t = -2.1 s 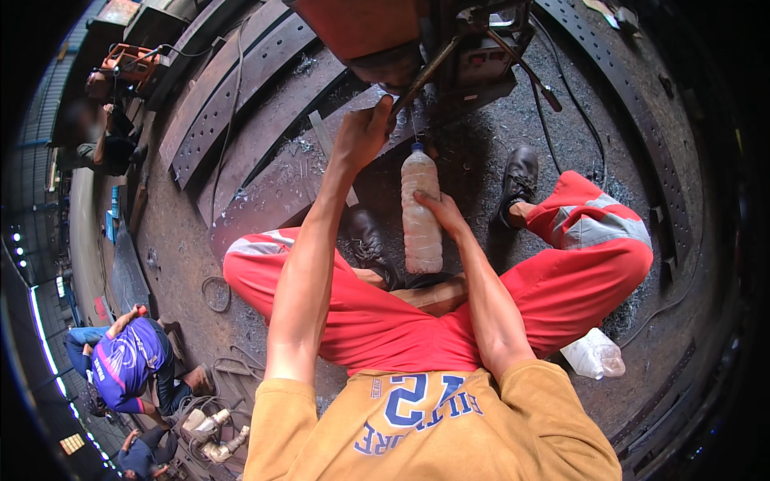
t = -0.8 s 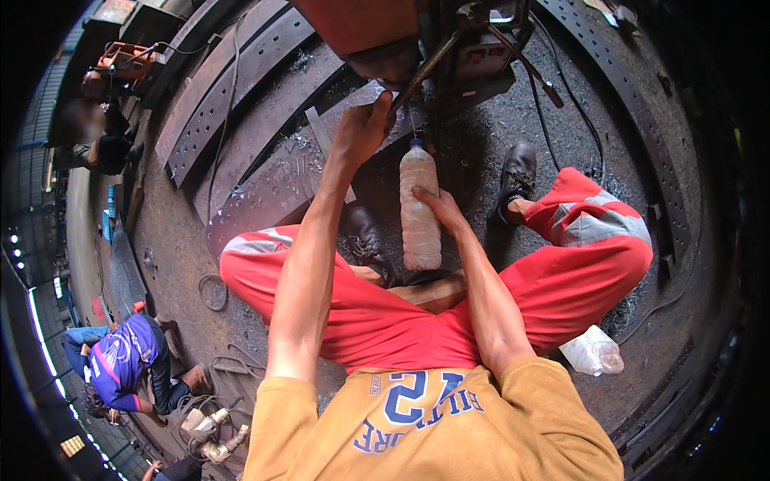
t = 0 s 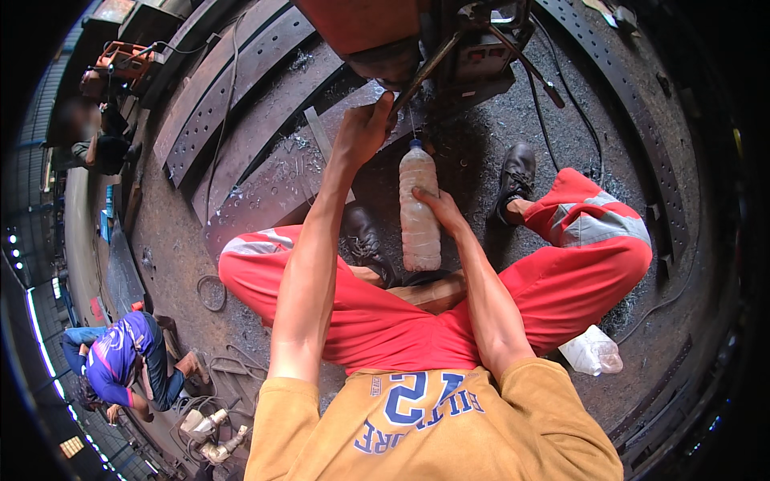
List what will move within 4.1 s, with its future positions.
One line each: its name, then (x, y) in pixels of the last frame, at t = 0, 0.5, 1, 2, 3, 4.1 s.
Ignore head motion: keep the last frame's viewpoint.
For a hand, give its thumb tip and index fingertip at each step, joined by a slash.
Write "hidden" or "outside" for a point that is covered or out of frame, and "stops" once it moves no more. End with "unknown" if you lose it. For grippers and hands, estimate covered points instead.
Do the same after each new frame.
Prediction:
left hand: (388, 94)/(386, 130) (386, 93)/(386, 133) (380, 91)/(387, 132) (381, 91)/(387, 133) (383, 92)/(391, 131) (364, 92)/(387, 105)

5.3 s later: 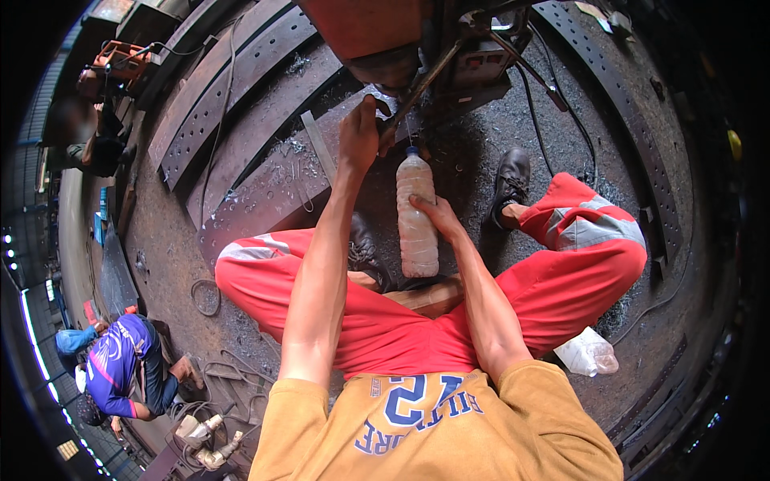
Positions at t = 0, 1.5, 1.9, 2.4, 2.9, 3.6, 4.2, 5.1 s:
plastic bottle with blue cap: (416, 215) (430, 204) stops
three-spoke drill feed handle with pipe extension: (475, 25) (474, 26) (466, 24) (467, 27) (463, 39) (462, 23) stops
right hand: (413, 199)/(412, 199) (424, 220)/(440, 186) (473, 200)/(474, 176) (552, 103)/(552, 81) (534, 95)/(551, 102) (533, 97)/(550, 102) (534, 97)/(544, 98) (535, 98)/(542, 99)

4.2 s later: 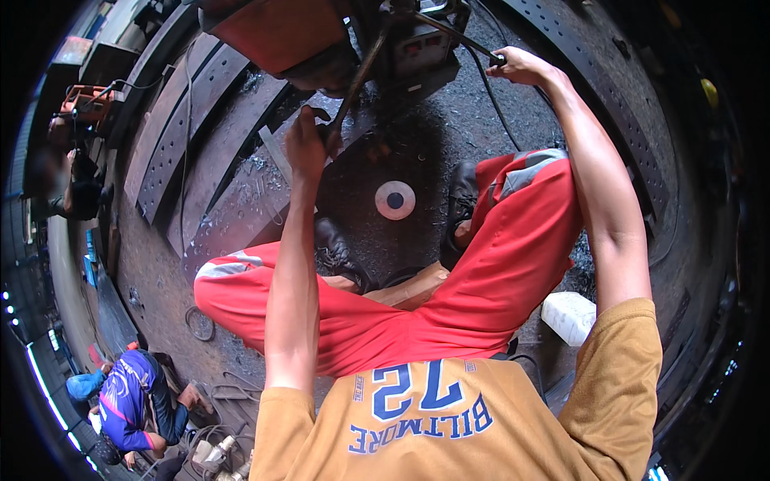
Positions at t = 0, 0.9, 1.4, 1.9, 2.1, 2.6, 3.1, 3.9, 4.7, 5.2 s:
three-spoke drill feed handle with pipe extension: (401, 10) (400, 12) (404, 8) (403, 10) (402, 10) (386, 15) (396, 4) (399, 12) (404, 13) (411, 14)
left hand: (303, 107)/(327, 118) (304, 112)/(328, 122) (316, 107)/(337, 121) (316, 109)/(337, 121) (285, 131)/(302, 132) (212, 156)/(222, 153) outside (432, 141)/(426, 143) (423, 46)/(418, 46) (482, 80)/(486, 84)
right hand: (484, 72)/(496, 72) (486, 73)/(494, 73) (492, 69)/(495, 68) (494, 67)/(496, 67) (493, 69)/(494, 70) (502, 89)/(497, 77) (628, 53)/(626, 45) (532, 10)/outside (537, 10)/(543, 4) (541, 12)/(543, 5)

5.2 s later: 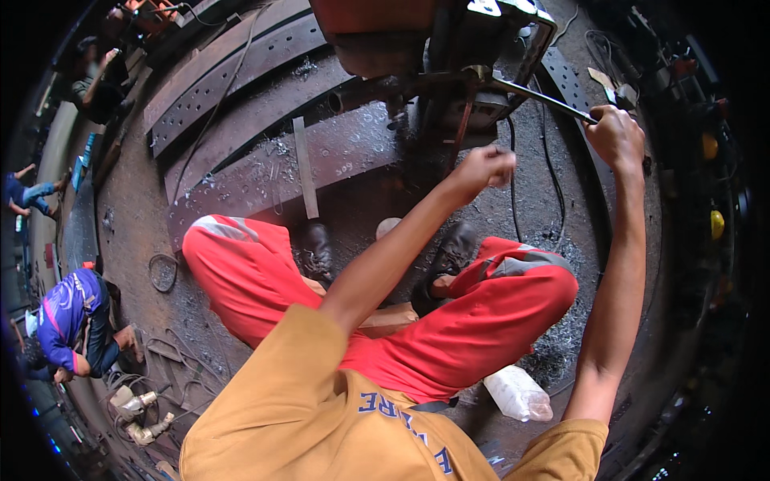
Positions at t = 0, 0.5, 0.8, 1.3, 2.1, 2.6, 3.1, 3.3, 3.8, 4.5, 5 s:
flat metal strip: (304, 168) (301, 165) (351, 174) (381, 151) (371, 164) (376, 157) (379, 153) (326, 132) (349, 160) (342, 156) (346, 148)
three-spoke drill feed handle with pipe extension: (476, 76) (471, 72) (475, 73) (471, 72) (473, 74) (472, 73) (469, 72) (463, 67) (474, 73) stops
left hand: (512, 159)/(513, 164) (316, 195)/(309, 202) (346, 218)/(348, 212) (375, 177)/(369, 175) (351, 192)/(346, 193) (364, 187)/(358, 188) (360, 187)/(354, 187) (330, 149)/(328, 154) (347, 193)/(343, 198) (347, 190)/(343, 194) (342, 179)/(336, 180)

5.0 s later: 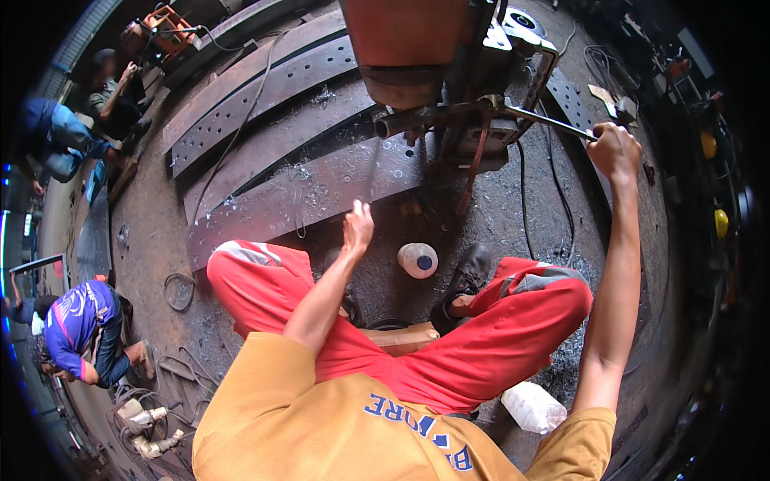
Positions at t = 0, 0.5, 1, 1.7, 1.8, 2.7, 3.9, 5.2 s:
flat metal strip: (372, 174) (356, 187) (332, 190) (344, 180) (323, 183) (363, 175) (311, 203) (333, 189)
left hand: (366, 204)/(360, 206) (357, 223)/(352, 226) (339, 225)/(335, 229) (350, 212)/(347, 217) (336, 210)/(335, 217) (362, 208)/(358, 214) (326, 230)/(326, 237) (343, 225)/(342, 230)

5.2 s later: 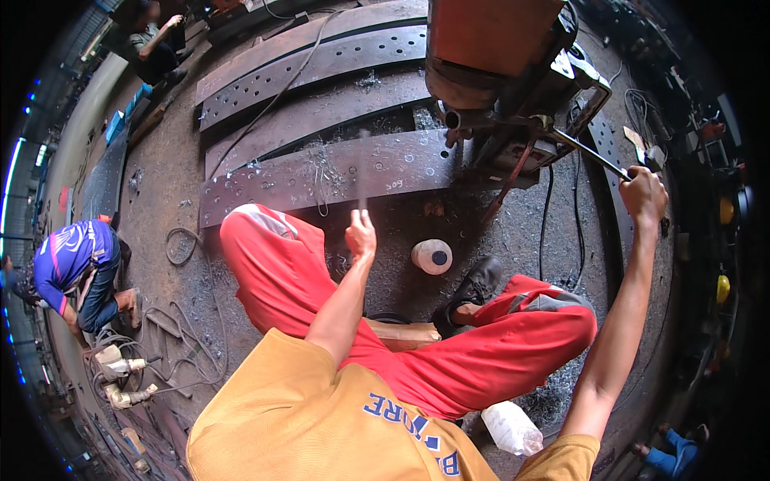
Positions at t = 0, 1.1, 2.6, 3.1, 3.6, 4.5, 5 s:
flat metal strip: (362, 173) (359, 158) (382, 177) (405, 172) (346, 156) (347, 180) (359, 186)
left hand: (365, 210)/(362, 215) (366, 195)/(361, 197) (380, 217)/(376, 214) (392, 209)/(386, 210) (349, 191)/(345, 195) (354, 223)/(356, 230) (418, 21)/(405, 10)

